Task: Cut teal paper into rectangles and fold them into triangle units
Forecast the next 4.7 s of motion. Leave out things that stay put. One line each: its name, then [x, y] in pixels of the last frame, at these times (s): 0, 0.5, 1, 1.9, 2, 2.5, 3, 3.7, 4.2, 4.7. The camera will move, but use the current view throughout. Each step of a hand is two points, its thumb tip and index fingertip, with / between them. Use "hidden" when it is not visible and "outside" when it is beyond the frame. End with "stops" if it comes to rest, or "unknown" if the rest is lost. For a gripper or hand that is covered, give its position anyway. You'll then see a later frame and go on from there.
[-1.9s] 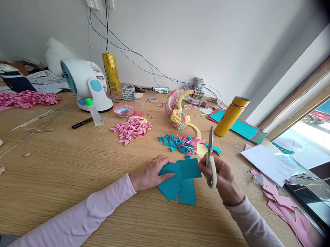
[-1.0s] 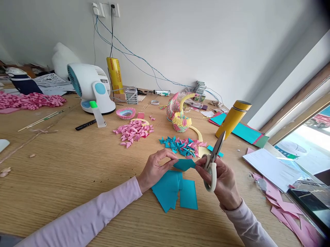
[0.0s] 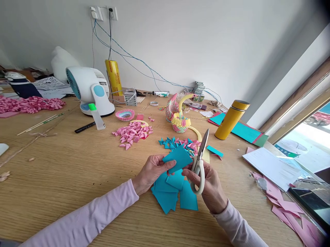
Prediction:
white-handled scissors: [199, 163] [196, 164] [197, 163] [198, 164] [197, 164] [192, 166] [195, 164] [200, 164] stops
teal paper rectangle: [177, 159] [174, 155] [178, 164] [183, 162] [183, 162] [178, 165] [172, 155] [174, 161] [174, 169] [176, 171]
left hand: [177, 162]/[175, 167] [174, 159]/[171, 171] [179, 170]/[170, 172] [174, 163]/[174, 167] [175, 164]/[174, 168] [173, 169]/[170, 166] [172, 160]/[169, 161] [174, 164]/[172, 171] [175, 170]/[168, 175] [176, 173]/[164, 178]
right hand: [184, 171]/[187, 169] [184, 170]/[185, 168] [183, 171]/[188, 172] [189, 166]/[193, 166] [189, 166]/[194, 167] [182, 170]/[185, 175] [187, 170]/[188, 166] [189, 167]/[190, 167] [192, 166]/[193, 167] [188, 170]/[192, 168]

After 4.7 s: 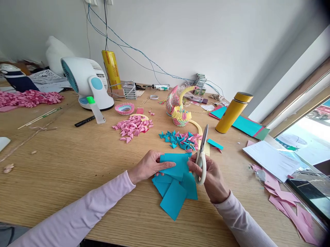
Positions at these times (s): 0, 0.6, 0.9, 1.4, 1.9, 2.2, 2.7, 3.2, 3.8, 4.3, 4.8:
white-handled scissors: [202, 156] [204, 155] [204, 155] [195, 157] [222, 180] [233, 190] [223, 187] stops
stack of teal paper rectangles: [164, 183] [164, 183] [164, 183] [164, 183] [168, 182] [167, 181] [166, 178] [162, 165] [162, 165] [164, 166] [164, 171]
teal paper rectangle: [176, 163] [184, 157] [185, 158] [179, 166] [176, 163] [176, 163] [176, 163] hidden hidden hidden hidden
teal paper rectangle: [173, 200] [173, 200] [174, 199] [166, 181] [170, 173] [168, 174] hidden hidden hidden hidden hidden
teal paper rectangle: [190, 187] [190, 187] [190, 187] [190, 187] [190, 187] [190, 187] [178, 182] hidden hidden hidden hidden
teal paper rectangle: hidden hidden hidden hidden hidden hidden hidden hidden hidden [174, 153] [186, 144]
left hand: [176, 165]/[164, 169] [176, 186]/[161, 180] [174, 211]/[170, 203] [163, 189]/[159, 183] [176, 184]/[172, 163] [171, 184]/[169, 165] [168, 174]/[167, 162] [166, 161]/[163, 155] [168, 162]/[164, 154] [168, 162]/[165, 160] [168, 164]/[167, 157]
right hand: [188, 162]/[192, 160] [193, 158]/[196, 156] [195, 158]/[197, 156] [188, 161]/[191, 160] unknown

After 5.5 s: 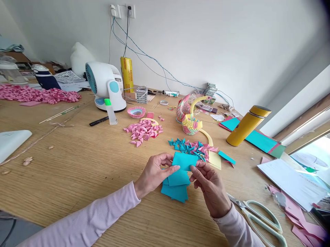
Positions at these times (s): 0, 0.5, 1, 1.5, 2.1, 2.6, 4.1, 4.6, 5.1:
teal paper rectangle: [185, 162] [185, 164] [187, 167] [184, 164] [188, 168] [180, 165] [183, 180] [184, 186] [183, 184]
left hand: [181, 167]/[179, 162] [180, 168]/[175, 168] [182, 168]/[180, 166] [181, 168]/[182, 170] [182, 169]/[178, 174] [181, 167]/[184, 170] [180, 184]/[180, 183] [180, 188]/[181, 184] [185, 190]/[182, 180]
right hand: [192, 167]/[193, 166] [193, 168]/[193, 168] [193, 173]/[194, 170] [194, 173]/[192, 170] [193, 170]/[192, 164] [192, 176]/[184, 166] [188, 175]/[188, 184] stops

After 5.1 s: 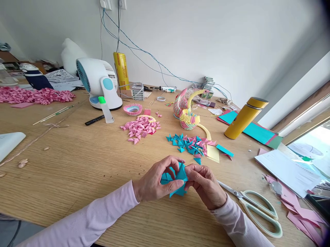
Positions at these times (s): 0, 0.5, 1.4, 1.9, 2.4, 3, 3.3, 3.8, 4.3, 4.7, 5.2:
stack of teal paper rectangles: [174, 185] [174, 185] [174, 185] [174, 185] [174, 185] [174, 185] [174, 185] [174, 185] [172, 178] [173, 180] [174, 182]
teal paper rectangle: [180, 178] [178, 171] [168, 163] [167, 157] [168, 156] [177, 168] [177, 169] [189, 156] [173, 171] hidden hidden
teal paper rectangle: hidden hidden [186, 166] [173, 176] [172, 175] hidden hidden hidden hidden hidden hidden
left hand: [183, 184]/[180, 174] [181, 175]/[178, 170] [170, 153]/[170, 155] [168, 152]/[165, 155] [168, 151]/[165, 153] [178, 167]/[167, 171] [177, 165]/[162, 171] [170, 153]/[162, 161] [171, 160]/[169, 159] [175, 189]/[171, 166] [174, 193]/[178, 164]
right hand: [187, 170]/[184, 178] [186, 170]/[181, 176] [196, 161]/[195, 166] [185, 169]/[186, 173] [185, 166]/[184, 166] [182, 169]/[181, 170] [181, 169]/[181, 171] [197, 158]/[197, 157] [183, 170]/[184, 167] [181, 178]/[181, 160] [177, 186]/[176, 162]

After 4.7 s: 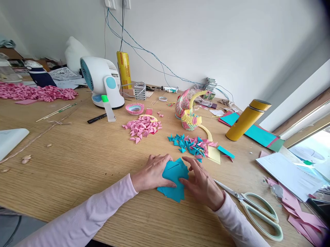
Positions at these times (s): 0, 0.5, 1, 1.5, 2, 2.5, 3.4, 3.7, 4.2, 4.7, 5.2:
stack of teal paper rectangles: [174, 180] [175, 182] [178, 171] [179, 160] [179, 164] [178, 166] [183, 167] [185, 168] [184, 167] [182, 167] [180, 163]
left hand: [176, 188]/[173, 165] [175, 192]/[179, 164] [177, 176]/[179, 151] [177, 162]/[175, 155] [173, 167]/[174, 155] [175, 170]/[179, 155] [178, 172]/[184, 158] [178, 172]/[182, 157] [177, 170]/[182, 158] [178, 171]/[182, 158] [180, 169]/[181, 156]
right hand: [182, 178]/[182, 160] [178, 186]/[178, 162] [179, 178]/[183, 173] [183, 168]/[185, 160] [189, 174]/[185, 158] [187, 164]/[187, 154] [185, 166]/[184, 162] [198, 165]/[198, 162] [196, 168]/[194, 165] [194, 167]/[193, 157] [183, 167]/[187, 151]

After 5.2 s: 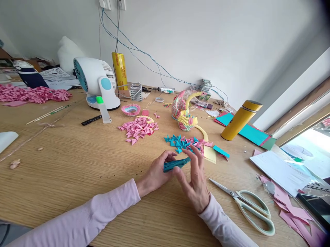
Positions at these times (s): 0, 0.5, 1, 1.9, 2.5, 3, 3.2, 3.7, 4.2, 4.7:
left hand: [176, 170]/[177, 156] [175, 170]/[176, 157] [175, 171]/[176, 157] [175, 172]/[176, 157] [176, 174]/[175, 158] [167, 173]/[172, 157] [167, 173]/[175, 156] [169, 171]/[176, 156] stops
right hand: [179, 168]/[182, 151] [191, 158]/[186, 154] [183, 163]/[179, 162] [185, 164]/[181, 158] [176, 173]/[173, 155] [183, 169]/[185, 150] [178, 174]/[180, 151] [178, 171]/[176, 153] [180, 170]/[182, 151] [182, 172]/[187, 149]

